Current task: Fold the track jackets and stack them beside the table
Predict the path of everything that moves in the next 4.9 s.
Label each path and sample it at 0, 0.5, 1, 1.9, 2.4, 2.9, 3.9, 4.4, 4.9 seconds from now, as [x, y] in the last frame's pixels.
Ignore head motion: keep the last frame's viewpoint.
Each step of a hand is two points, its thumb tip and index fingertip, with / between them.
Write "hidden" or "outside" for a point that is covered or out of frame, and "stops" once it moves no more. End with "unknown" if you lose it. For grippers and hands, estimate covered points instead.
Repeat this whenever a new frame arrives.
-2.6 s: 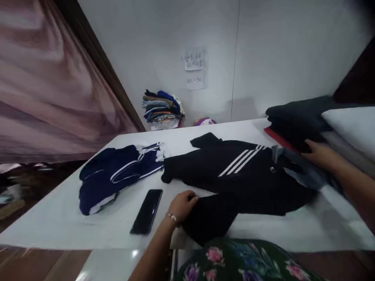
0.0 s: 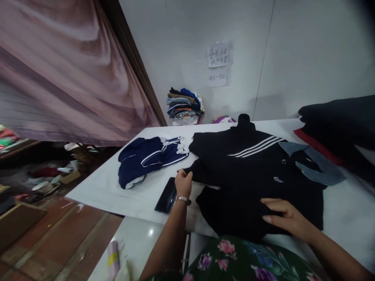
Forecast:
black track jacket with white stripes and grey collar: [252, 176] [247, 178] [247, 178] [242, 160] [235, 157] [240, 162] [245, 163] [242, 162] [241, 159]
left hand: [190, 167]/[184, 173] [185, 196]/[187, 195] [210, 204]/[209, 189] [184, 167]/[181, 167] [184, 167]/[175, 164] [190, 165]/[186, 159] [188, 160]/[186, 160] [189, 159]/[187, 159] [188, 153]/[187, 153]

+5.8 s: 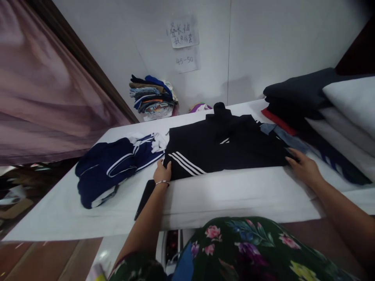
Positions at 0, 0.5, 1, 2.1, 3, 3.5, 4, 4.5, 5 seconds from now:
black track jacket with white stripes and grey collar: [221, 146] [225, 156] [224, 155] [230, 154] [224, 155] [228, 155] stops
left hand: [169, 162]/[161, 160] [170, 174]/[161, 168] [173, 173]/[168, 164] [227, 140]/[228, 135] [165, 161]/[168, 158] [173, 117]/[177, 115] [170, 135]/[174, 133] [166, 181]/[174, 177] [168, 179]/[181, 172]
right hand: [288, 158]/[290, 150] [306, 169]/[302, 161] [299, 172]/[294, 161] [270, 166]/[266, 160] [285, 164]/[280, 161] [269, 174]/[265, 174] [256, 166]/[254, 158] [282, 168]/[280, 164] [290, 166]/[294, 170]

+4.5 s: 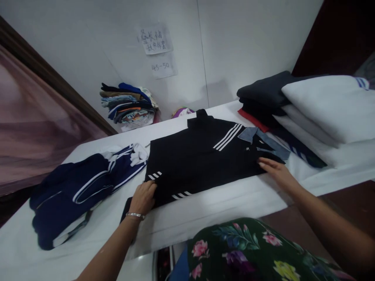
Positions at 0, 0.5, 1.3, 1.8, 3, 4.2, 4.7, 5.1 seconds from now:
left hand: [149, 196]/[157, 190] [150, 193]/[165, 183] [210, 149]/[206, 150] [199, 145]/[199, 149] [152, 187]/[151, 187] [155, 175]/[147, 176] [154, 173]/[145, 169] [150, 178]/[142, 174]
right hand: [259, 164]/[257, 160] [266, 161]/[269, 163] [248, 170]/[245, 157] [253, 173]/[249, 161] [232, 158]/[234, 159] [228, 166]/[225, 160] [272, 150]/[277, 144] unknown

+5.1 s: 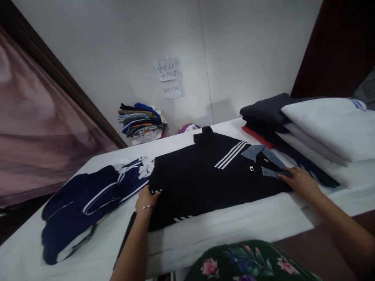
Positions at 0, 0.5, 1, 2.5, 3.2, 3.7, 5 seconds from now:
left hand: [158, 191]/[150, 187] [178, 190]/[172, 182] [183, 195]/[177, 186] [160, 193]/[159, 192] [166, 188]/[163, 182] [181, 185]/[176, 177] [194, 184]/[189, 175]

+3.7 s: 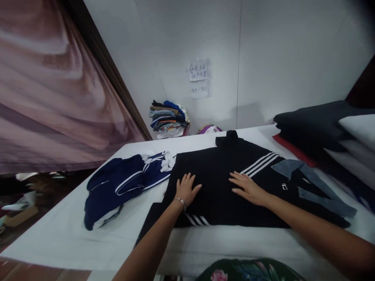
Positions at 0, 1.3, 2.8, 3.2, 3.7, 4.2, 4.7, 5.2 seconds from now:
black track jacket with white stripes and grey collar: [234, 180] [234, 181] [237, 183] [240, 182] [238, 186] [242, 192] [239, 193] [237, 195]
left hand: [200, 185]/[196, 176] [213, 188]/[208, 177] [190, 155]/[192, 152] [190, 157]/[192, 149] [185, 160]/[187, 160] [184, 181]/[187, 183] [178, 180]/[182, 181] [177, 186]/[182, 188]
right hand: [234, 188]/[228, 178] [233, 139]/[229, 137] [250, 126]/[251, 118] [272, 109]/[275, 102] [311, 123]/[320, 112] [358, 202]/[362, 187] [363, 209]/[366, 196] [309, 169]/[308, 165]

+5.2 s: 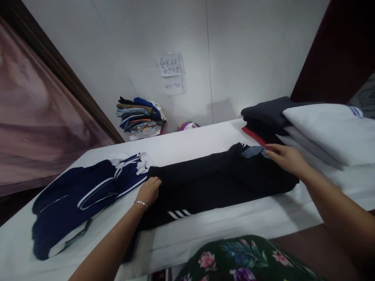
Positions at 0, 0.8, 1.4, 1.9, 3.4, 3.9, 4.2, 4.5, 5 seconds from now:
left hand: [156, 188]/[161, 188] [152, 193]/[158, 190] [158, 171]/[157, 170] [166, 171]/[165, 163] [174, 182]/[174, 179] [153, 173]/[151, 175] [148, 175]/[146, 175] [170, 177]/[167, 171] [178, 174]/[176, 168]

